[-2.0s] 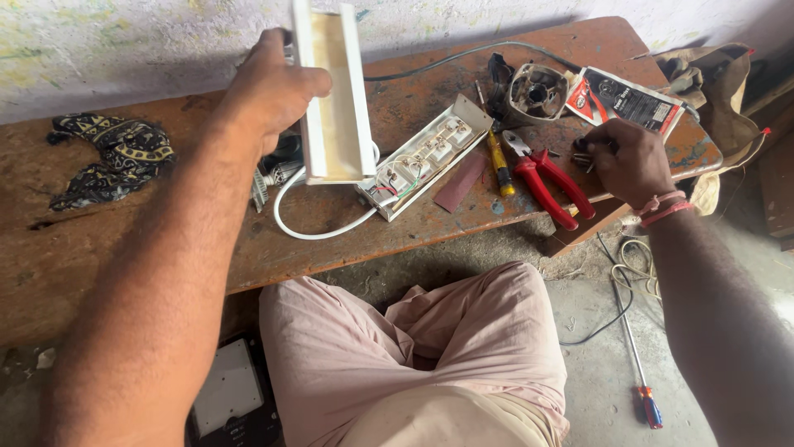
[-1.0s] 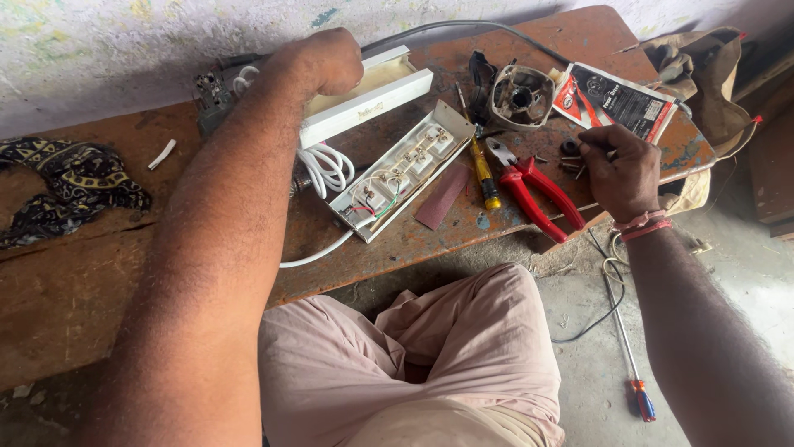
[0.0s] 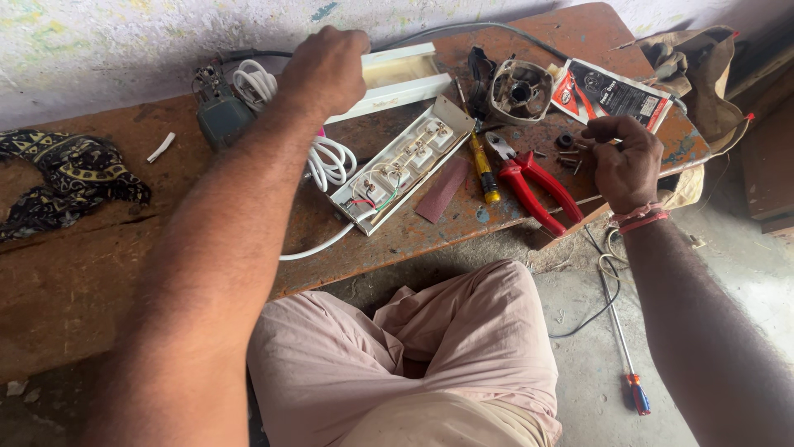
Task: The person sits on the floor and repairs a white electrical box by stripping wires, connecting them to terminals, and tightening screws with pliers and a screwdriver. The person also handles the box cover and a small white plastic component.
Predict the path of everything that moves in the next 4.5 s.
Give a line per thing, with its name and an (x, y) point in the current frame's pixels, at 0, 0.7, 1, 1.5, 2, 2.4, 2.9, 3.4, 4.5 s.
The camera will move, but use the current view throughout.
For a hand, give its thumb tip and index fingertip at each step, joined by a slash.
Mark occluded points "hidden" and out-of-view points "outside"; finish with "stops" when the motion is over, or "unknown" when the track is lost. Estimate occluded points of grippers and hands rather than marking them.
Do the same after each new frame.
white rectangular box cover: (378, 82) (399, 86) stops
left hand: (353, 78)/(361, 59) (269, 75)/(262, 51) (224, 101)/(222, 84) (345, 150)/(336, 137) (378, 142)/(365, 120) (376, 139)/(358, 129) (377, 139)/(357, 124) (377, 132)/(359, 114) (376, 131)/(358, 114)
right hand: (606, 149)/(593, 129) (624, 126)/(615, 121) (694, 110)/(657, 114) (689, 267)/(637, 263) (667, 327)/(617, 321) outside/(737, 328) (734, 353)/(697, 334) (621, 161)/(610, 158) (611, 153)/(588, 139)

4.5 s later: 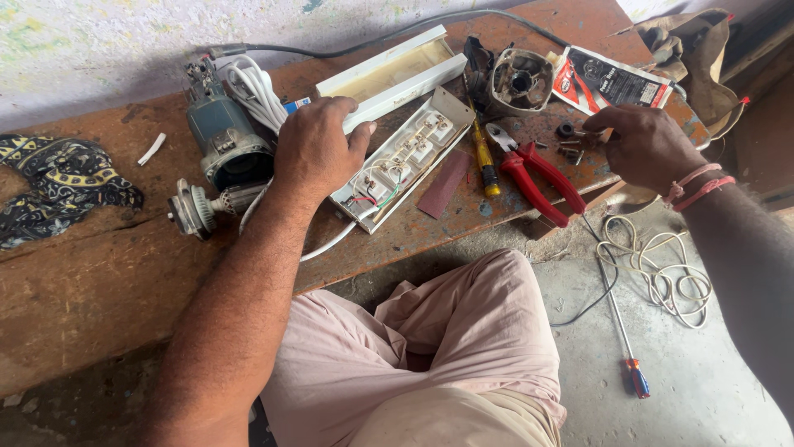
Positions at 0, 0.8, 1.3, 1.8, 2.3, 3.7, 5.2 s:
left hand: (371, 125)/(352, 108) (358, 107)/(345, 88) (362, 115)/(351, 98) (361, 112)/(350, 97) (362, 106)/(351, 92) (351, 111)/(345, 92) (329, 97)/(323, 92)
right hand: (611, 143)/(588, 129) (502, 201)/(513, 188) (425, 243)/(427, 205) (486, 268)/(486, 252) (642, 246)/(629, 242) (685, 194)/(692, 204) (769, 171)/(752, 171)

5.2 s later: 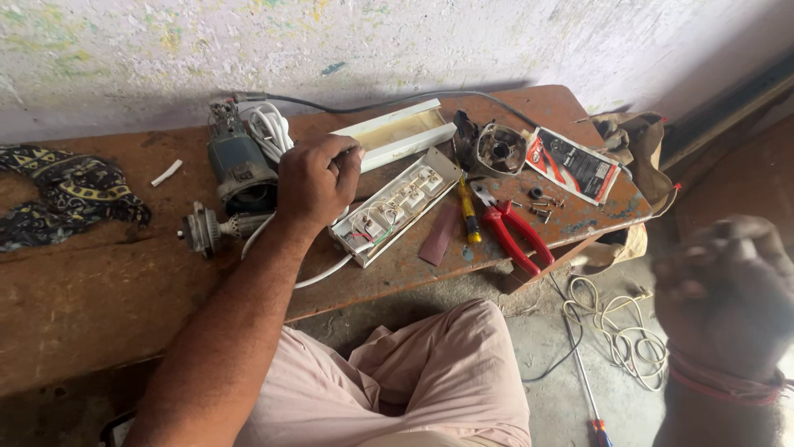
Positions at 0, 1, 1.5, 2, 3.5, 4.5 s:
red-handled cutting pliers: (507, 225) (507, 225) (507, 225) (507, 225) (507, 225) (615, 182)
left hand: (360, 150)/(354, 145) (360, 157)/(357, 153) (361, 156)/(357, 152) (363, 158)/(360, 154) (372, 166)/(367, 162) (373, 167)/(366, 163)
right hand: (732, 263)/(719, 261) (673, 333)/(614, 309) outside outside (531, 263)/(542, 252) (604, 205)/(615, 205)

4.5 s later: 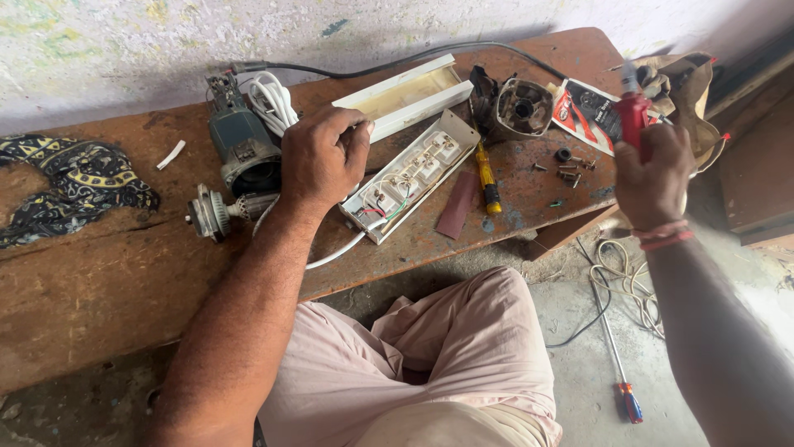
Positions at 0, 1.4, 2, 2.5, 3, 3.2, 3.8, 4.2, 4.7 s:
red-handled cutting pliers: (634, 118) (597, 127) (592, 130) (593, 130) (586, 119) (564, 110) stops
left hand: (368, 126)/(361, 122) (559, 201)/(545, 202) (408, 110)/(396, 127) (375, 113)/(374, 119) (232, 153)/(226, 136) (114, 137)/(109, 121) (122, 96)/(114, 86) (268, 108)/(267, 91) (360, 135)/(353, 87)
right hand: (622, 146)/(634, 144) (590, 152)/(602, 151) (594, 156)/(603, 152) (595, 158)/(605, 155) (601, 151)/(616, 140) (566, 161)/(580, 140) (475, 209)/(479, 167) (469, 214)/(480, 166) (477, 216)/(483, 166)

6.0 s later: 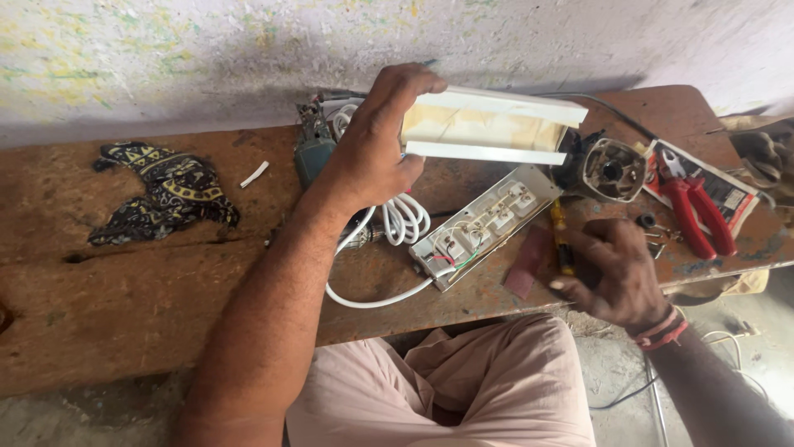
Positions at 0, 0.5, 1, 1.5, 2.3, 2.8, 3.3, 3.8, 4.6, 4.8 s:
white rectangular box cover: (490, 125) (538, 151) (525, 165) (514, 151) (523, 148) (517, 145) (487, 138) (487, 132) (473, 154) (467, 160)
yellow screwdriver with black cap: (561, 233) (561, 233) (561, 233) (561, 233) hidden hidden (576, 226) (753, 267) (659, 237) (628, 174)
left hand: (414, 147)/(441, 86) (452, 180)/(468, 93) (472, 145)/(480, 139) (471, 142)/(474, 127) (463, 138)/(470, 121) (459, 132)/(465, 116) (441, 120)/(442, 110) (442, 118)/(441, 105) (441, 150)/(433, 133) (494, 172)/(492, 149)
right hand: (562, 285)/(573, 228) (594, 173)/(629, 116) (599, 163)/(647, 126) (451, 213)/(470, 151) (469, 217)/(479, 175) (506, 213)/(515, 167) (586, 255)/(598, 246) (784, 275)/outside (668, 228)/(699, 168) (661, 185)/(703, 114)

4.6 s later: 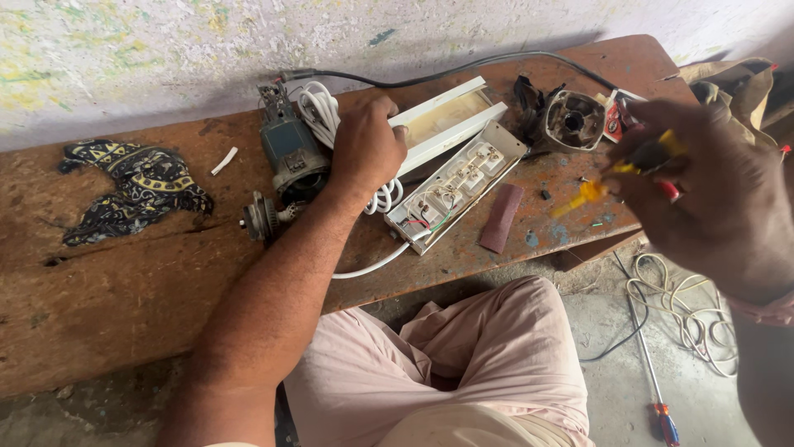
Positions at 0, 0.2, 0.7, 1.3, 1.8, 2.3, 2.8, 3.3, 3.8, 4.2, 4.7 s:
yellow screwdriver with black cap: (614, 178) (577, 119) (486, 113) (485, 117) (489, 120) (484, 112) (492, 109) (488, 122) (485, 117) (487, 121) (524, 103)
left hand: (406, 126)/(396, 109) (457, 139)/(453, 116) (466, 161)/(464, 151) (466, 165)/(462, 155) (467, 167)/(463, 160) (469, 166)/(461, 159) (470, 165)/(461, 159) (470, 163)/(463, 157) (467, 164)/(464, 157) (467, 163)/(460, 154) (464, 153)/(476, 135)
right hand: (619, 165)/(638, 101) (604, 121)/(630, 45) (494, 97)/(484, 45) (495, 114)/(482, 77) (516, 119)/(511, 118) (495, 102)/(473, 71) (503, 95)/(497, 65) (486, 111)/(488, 55) (490, 95)/(476, 56) (480, 100)/(478, 54) (529, 84)/(532, 27)

